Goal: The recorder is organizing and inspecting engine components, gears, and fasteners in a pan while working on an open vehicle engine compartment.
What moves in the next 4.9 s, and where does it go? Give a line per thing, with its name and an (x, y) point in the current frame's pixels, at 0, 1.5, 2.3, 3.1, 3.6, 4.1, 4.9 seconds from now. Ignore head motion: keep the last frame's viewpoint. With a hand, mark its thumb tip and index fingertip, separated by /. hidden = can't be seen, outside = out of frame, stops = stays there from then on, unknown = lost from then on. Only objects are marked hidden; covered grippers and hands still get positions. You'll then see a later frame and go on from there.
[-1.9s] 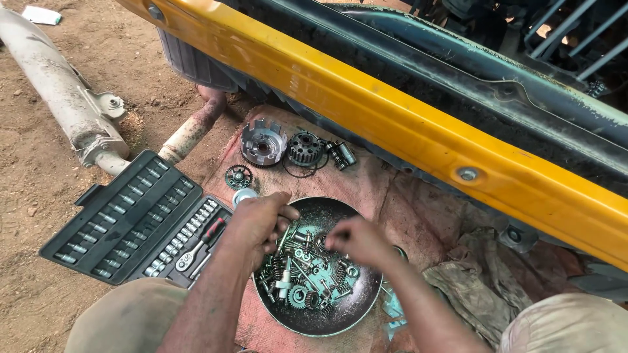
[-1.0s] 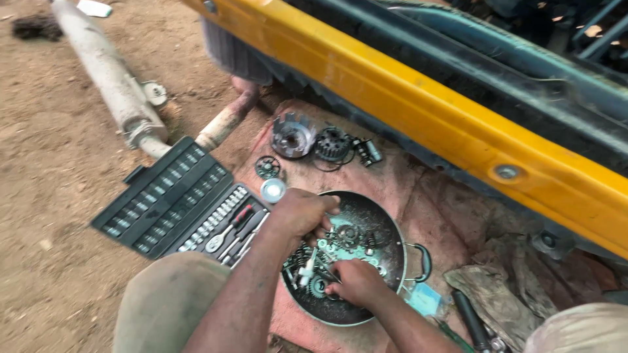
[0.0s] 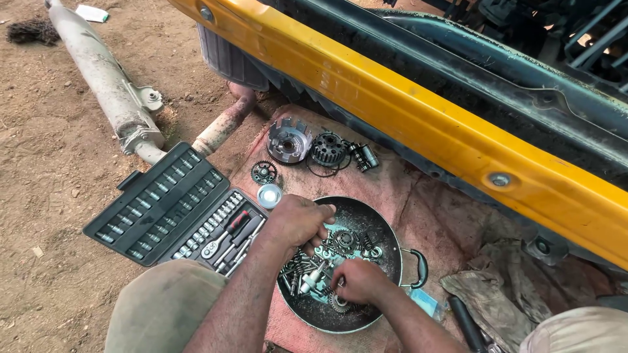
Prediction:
metal shaft with white plastic gear: (314, 277) (314, 277) (314, 277) (314, 277) (314, 277) (345, 278) (356, 265)
left hand: (331, 209)/(330, 224) (325, 209)/(324, 223) (311, 202)/(313, 215) (314, 190)/(334, 217) (317, 197)/(321, 209) (319, 191)/(320, 208) (324, 192)/(323, 209)
right hand: (343, 296)/(334, 293) (347, 244)/(346, 247) (293, 281)/(297, 274) (333, 227)/(327, 211) (329, 236)/(323, 232) (347, 287)/(339, 270) (336, 304)/(315, 295)

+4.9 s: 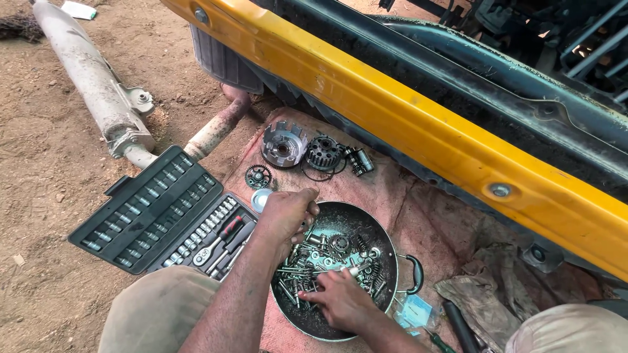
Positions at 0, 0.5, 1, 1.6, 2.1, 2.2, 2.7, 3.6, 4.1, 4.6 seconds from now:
left hand: (315, 193)/(314, 210) (317, 194)/(317, 212) (319, 196)/(319, 215) (317, 194)/(317, 214) (317, 191)/(317, 213) (317, 191)/(317, 213) (315, 191)/(314, 210) (309, 191)/(319, 217) (306, 189)/(309, 213) (307, 182)/(308, 209)
right hand: (326, 305)/(305, 296) (310, 314)/(304, 290) (326, 318)/(314, 303) (322, 293)/(315, 283) (305, 305)/(301, 299) (303, 304)/(301, 298) (298, 287)/(299, 285) (316, 220)/(315, 212) (355, 253)/(358, 235) (324, 285)/(299, 259)

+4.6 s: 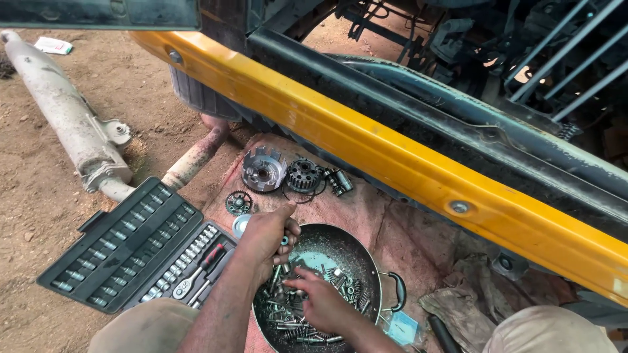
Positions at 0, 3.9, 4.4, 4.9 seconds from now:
handful of small metal parts: (285, 240) hidden (580, 49) (411, 312)

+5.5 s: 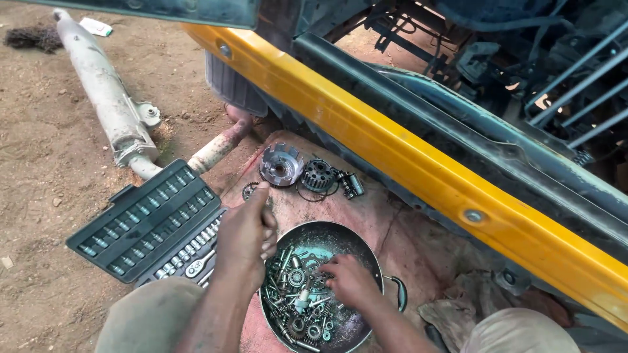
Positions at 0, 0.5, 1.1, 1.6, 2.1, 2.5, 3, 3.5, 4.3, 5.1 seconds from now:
steel gear with raised hub: (298, 325) (298, 325) (298, 325) (298, 325) (298, 325) (298, 325) (313, 321) (346, 298) (420, 276) (308, 230)
small steel gear: (314, 331) (314, 331) (314, 331) (314, 331) (314, 331) (314, 331) (314, 331) (314, 331) (314, 331) (338, 285)
metal shaft with white plastic gear: (302, 299) (302, 299) (302, 299) (319, 280) (335, 261) stops
left hand: (262, 187)/(267, 222) (273, 187)/(276, 222) (279, 190)/(280, 223) (278, 189)/(280, 224) (278, 187)/(282, 223) (281, 187)/(283, 222) (284, 186)/(286, 222) (287, 186)/(290, 218) (327, 211)/(323, 240) (290, 207)/(324, 225)
right hand: (325, 285)/(319, 270) (332, 262)/(335, 258) (294, 295)/(296, 278) (346, 271)/(342, 260) (332, 311)/(330, 297) (343, 292)/(339, 280) (312, 331)/(314, 321) (349, 286)/(342, 292) (419, 262)/(413, 262) (350, 292)/(341, 286)

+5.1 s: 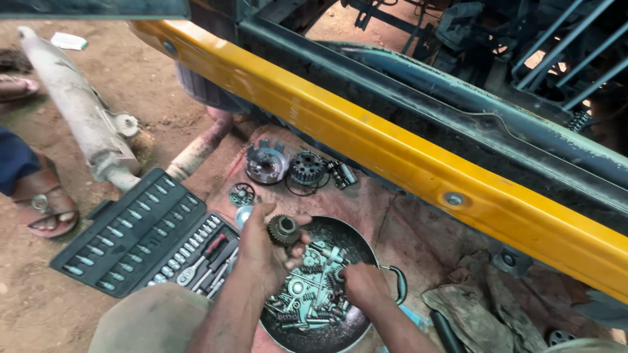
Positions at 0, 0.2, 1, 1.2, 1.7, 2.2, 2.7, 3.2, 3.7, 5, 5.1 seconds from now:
steel gear with raised hub: (284, 229) (282, 230) (275, 228) (246, 218) (223, 207) stops
small steel gear: (339, 277) (340, 276) (280, 249) (257, 237) (238, 227) stops
left hand: (270, 205)/(308, 220) (273, 209)/(312, 223) (270, 211)/(303, 224) (238, 194)/(268, 198) (210, 188)/(242, 187) (213, 191)/(247, 191) (208, 189)/(244, 189) (211, 190)/(247, 192) (212, 190)/(248, 193) (202, 191)/(242, 191) (209, 190)/(242, 189)
right hand: (351, 282)/(341, 277) (343, 283)/(343, 281) (320, 213)/(321, 207) (325, 270)/(324, 270) (320, 321)/(326, 318) (359, 274)/(357, 269) (332, 297)/(328, 296) (309, 318)/(308, 311) (337, 273)/(335, 260) (352, 278)/(351, 279) (353, 280)/(350, 279)

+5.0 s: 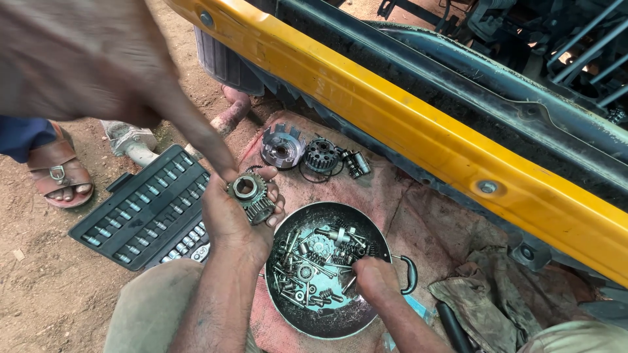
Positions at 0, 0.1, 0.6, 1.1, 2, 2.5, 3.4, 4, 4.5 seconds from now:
steel gear with raised hub: (246, 187) (246, 188) (250, 189) (249, 190) (244, 181) (242, 172) (244, 167) (253, 172) (294, 167)
small steel gear: (258, 210) (258, 210) (261, 211) (261, 212) (257, 205) (255, 193) (256, 185) (264, 191) (300, 190)
left hand: (225, 169)/(265, 173) (233, 168)/(266, 170) (235, 169)/(272, 174) (236, 169)/(268, 172) (226, 156)/(257, 159) (224, 151)/(263, 153) (227, 147)/(263, 151) (237, 149)/(256, 152) (287, 145)/(320, 159)
right hand: (361, 275)/(359, 277) (361, 277)/(358, 277) (349, 284)/(345, 278) (353, 303)/(349, 304) (331, 269)/(329, 265) (302, 244)/(298, 242) (301, 254)/(303, 249) (292, 259)/(296, 255) (349, 253)/(348, 245)

